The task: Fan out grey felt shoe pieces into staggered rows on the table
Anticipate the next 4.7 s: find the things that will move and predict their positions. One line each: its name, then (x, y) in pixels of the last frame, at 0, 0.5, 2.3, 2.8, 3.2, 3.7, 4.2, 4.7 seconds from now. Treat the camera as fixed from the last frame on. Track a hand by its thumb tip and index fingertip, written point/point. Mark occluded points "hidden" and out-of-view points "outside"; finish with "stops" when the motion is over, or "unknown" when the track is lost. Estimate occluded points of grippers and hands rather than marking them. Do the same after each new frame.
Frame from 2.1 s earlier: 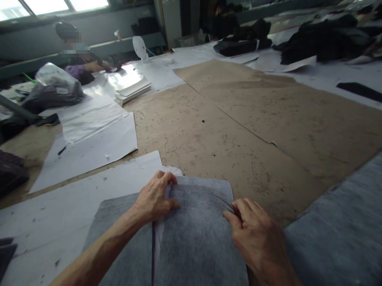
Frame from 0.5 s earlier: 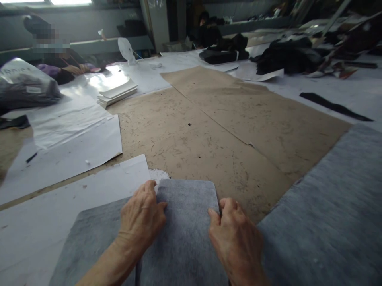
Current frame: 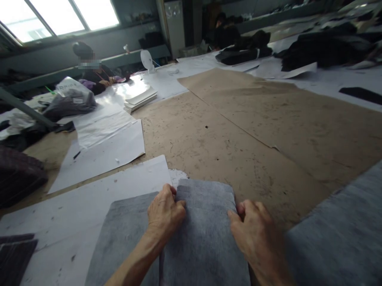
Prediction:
left hand: (179, 200)/(175, 195) (179, 198)/(172, 185) unknown
right hand: (235, 211)/(238, 216) (236, 213)/(233, 210) unknown

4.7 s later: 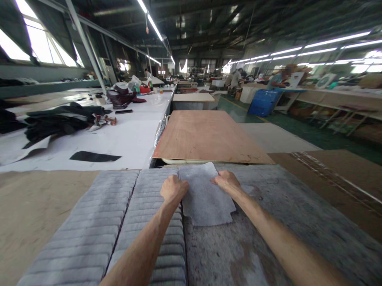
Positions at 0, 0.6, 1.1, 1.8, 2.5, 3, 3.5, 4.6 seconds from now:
right hand: (213, 180)/(217, 178) (213, 179)/(216, 178) (213, 181)/(216, 179) (208, 173)/(208, 166) (213, 176)/(217, 174) (212, 177)/(216, 175) (213, 174)/(216, 172) (213, 174)/(217, 171)

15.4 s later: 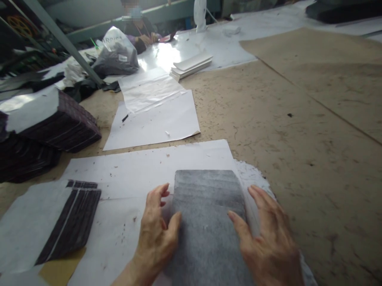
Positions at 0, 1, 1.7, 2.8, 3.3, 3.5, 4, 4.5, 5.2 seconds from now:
stack of grey felt pieces: (208, 230) (206, 228) (204, 231) (209, 233) (212, 235) (212, 237) (213, 237) (214, 240) (200, 224)
left hand: (177, 210)/(169, 186) (176, 232)/(179, 210) (181, 192)/(176, 185) (173, 197)/(170, 206) (172, 205)/(172, 214) (172, 208)/(170, 217) (172, 213)/(170, 220) (171, 193)/(174, 196) (172, 170)/(175, 172)
right hand: (235, 213)/(250, 191) (234, 237)/(231, 218) (227, 193)/(227, 196) (225, 194)/(241, 207) (225, 195)/(239, 207) (224, 196)/(239, 207) (226, 198)/(240, 208) (227, 199)/(239, 209) (220, 189)/(229, 197)

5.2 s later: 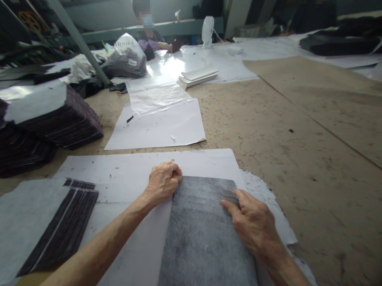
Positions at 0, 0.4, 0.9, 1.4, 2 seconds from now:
left hand: (177, 176)/(180, 178) (172, 180)/(178, 169) (216, 258)/(206, 216) (215, 259)/(211, 215) (213, 260)/(210, 216)
right hand: (227, 199)/(236, 208) (222, 197)/(239, 207) (224, 199)/(237, 209) (230, 202)/(245, 183) (238, 219)/(238, 201)

